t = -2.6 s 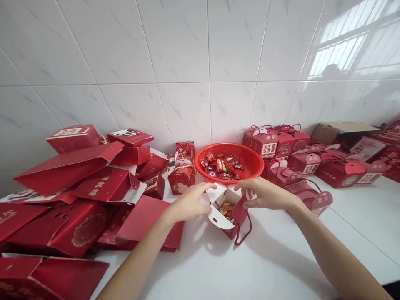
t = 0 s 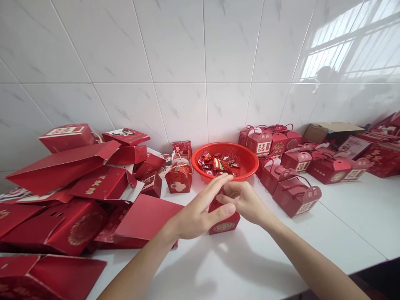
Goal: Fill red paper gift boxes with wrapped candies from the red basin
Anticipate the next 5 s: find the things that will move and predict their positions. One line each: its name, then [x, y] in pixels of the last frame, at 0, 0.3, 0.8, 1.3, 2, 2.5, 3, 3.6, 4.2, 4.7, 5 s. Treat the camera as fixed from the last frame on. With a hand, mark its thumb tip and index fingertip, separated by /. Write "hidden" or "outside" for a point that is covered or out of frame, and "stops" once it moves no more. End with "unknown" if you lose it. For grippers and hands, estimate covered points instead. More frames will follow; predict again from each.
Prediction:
small red gift box with cord handle: [224, 217] [223, 208] [308, 158] [317, 168] [301, 163] [299, 163] hidden hidden hidden hidden hidden
tall red gift box with window: [64, 168] [64, 168] [64, 168] [64, 168] [64, 168] [64, 168] [64, 168] [64, 168] [64, 168] [50, 171] [107, 142]
left hand: [234, 204]/[233, 175] [239, 218]/[235, 176] [225, 199]/[230, 175] [226, 197]/[231, 177] [226, 198]/[230, 182] [228, 201]/[233, 192] [230, 205]/[236, 190] [192, 179]/[196, 173] [151, 161]/[154, 151] [104, 151]/[103, 147] [81, 127]/[81, 124]
right hand: [217, 195]/[220, 201] [221, 184]/[221, 189] [312, 116]/[315, 124] [296, 149]/[301, 153] [288, 149]/[289, 152] [285, 157]/[286, 157] unknown

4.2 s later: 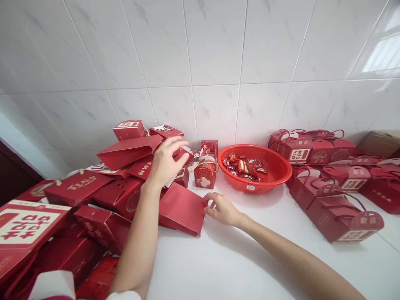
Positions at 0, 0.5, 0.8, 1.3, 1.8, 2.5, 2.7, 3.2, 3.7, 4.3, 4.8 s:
tall red gift box with window: [128, 152] [122, 153] [159, 134] [246, 197] [243, 195] [256, 212] stops
handful of wrapped candies with red-yellow packet: hidden hidden hidden hidden hidden hidden [249, 165] [258, 152] [264, 159] stops
left hand: [187, 154]/[189, 146] [153, 141]/[152, 139] [145, 121]/[143, 119] [240, 169]/[232, 180] [237, 169]/[230, 180] [255, 183]/[244, 193] [249, 177]/[246, 190] [242, 176]/[245, 175] [244, 183]/[252, 182] [250, 159]/[250, 151] [249, 154]/[249, 160]
right hand: [207, 210]/[203, 205] [218, 193]/[215, 191] [229, 176]/[226, 175] [283, 143]/[280, 146] [273, 149]/[273, 151] [253, 164]/[254, 161] [248, 173]/[247, 165] [262, 150]/[257, 146] [265, 155]/[266, 154] [265, 155]/[266, 155] [263, 157]/[263, 155]

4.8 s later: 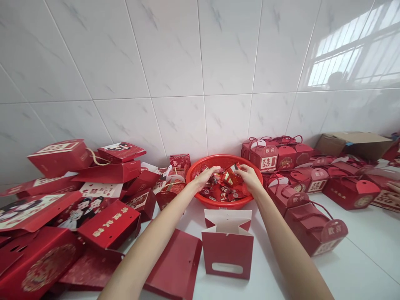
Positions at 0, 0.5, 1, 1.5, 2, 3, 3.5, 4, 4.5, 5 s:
handful of wrapped candies with red-yellow packet: [234, 174] [237, 173] [237, 172] [237, 172] [233, 173] [236, 170] [251, 173] [242, 179] [222, 206] [241, 224]
left hand: [220, 169]/[222, 175] [225, 202]/[229, 199] [217, 183]/[226, 176] [221, 181]/[226, 173] [221, 167]/[221, 162] [221, 176]/[221, 161] [220, 219]/[242, 213] [219, 217]/[225, 221] [222, 226]/[222, 210] [226, 233]/[225, 203]
right hand: [234, 171]/[234, 169] [237, 169]/[238, 166] [238, 168]/[239, 166] [238, 166]/[239, 166] [234, 167]/[236, 167] [223, 186]/[223, 160] [239, 179]/[242, 162] [239, 179]/[245, 172] [224, 205]/[227, 196] [243, 225]/[249, 225]

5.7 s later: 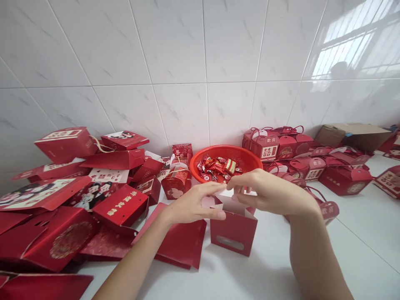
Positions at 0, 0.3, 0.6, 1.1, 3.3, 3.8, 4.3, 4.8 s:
tall red gift box with window: [233, 227] [231, 223] [224, 199] [228, 199] [373, 206] stops
tall red gift box with window: [178, 241] [178, 241] [178, 241] [178, 241] [174, 239] [195, 231] [202, 252] [215, 232]
handful of wrapped candies with red-yellow packet: [233, 229] [229, 240] [228, 218] [234, 216] hidden hidden hidden hidden
left hand: [227, 215]/[231, 188] [224, 203]/[226, 181] [211, 180]/[213, 173] [208, 179]/[213, 177] [184, 278]/[209, 219] [202, 250]/[218, 195] [191, 211]/[226, 195] [200, 198]/[219, 193]
right hand: [236, 197]/[234, 203] [238, 184]/[232, 175] [232, 183]/[227, 173] [231, 175]/[233, 177] unknown

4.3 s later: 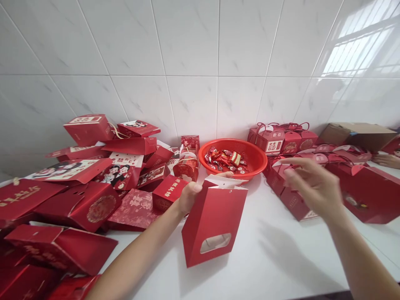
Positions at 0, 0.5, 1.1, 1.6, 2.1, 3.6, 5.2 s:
tall red gift box with window: [214, 221] [224, 208] [227, 202] [228, 205] [228, 205] [225, 209] [225, 209]
left hand: [206, 187]/[234, 179] [212, 179]/[227, 178] [219, 178]/[222, 178] [221, 182]/[224, 184] [221, 182]/[225, 184] [221, 177]/[224, 170] [227, 157]/[233, 157]
right hand: [285, 172]/[282, 163] [236, 173]/[238, 181] [238, 162]/[236, 173] [226, 171]/[227, 166] unknown

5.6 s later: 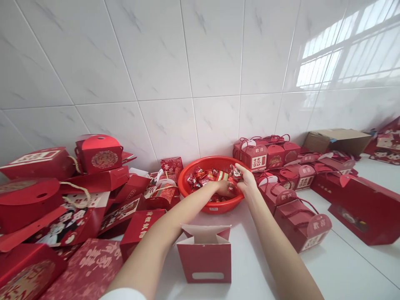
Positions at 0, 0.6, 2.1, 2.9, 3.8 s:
handful of red wrapped candies: [236, 174] [236, 173] [235, 174] [229, 175] [222, 179]
right hand: [232, 163]/[236, 164] [233, 164]/[236, 164] [232, 165]/[235, 162] [225, 167]/[229, 164] [216, 166]/[219, 161]

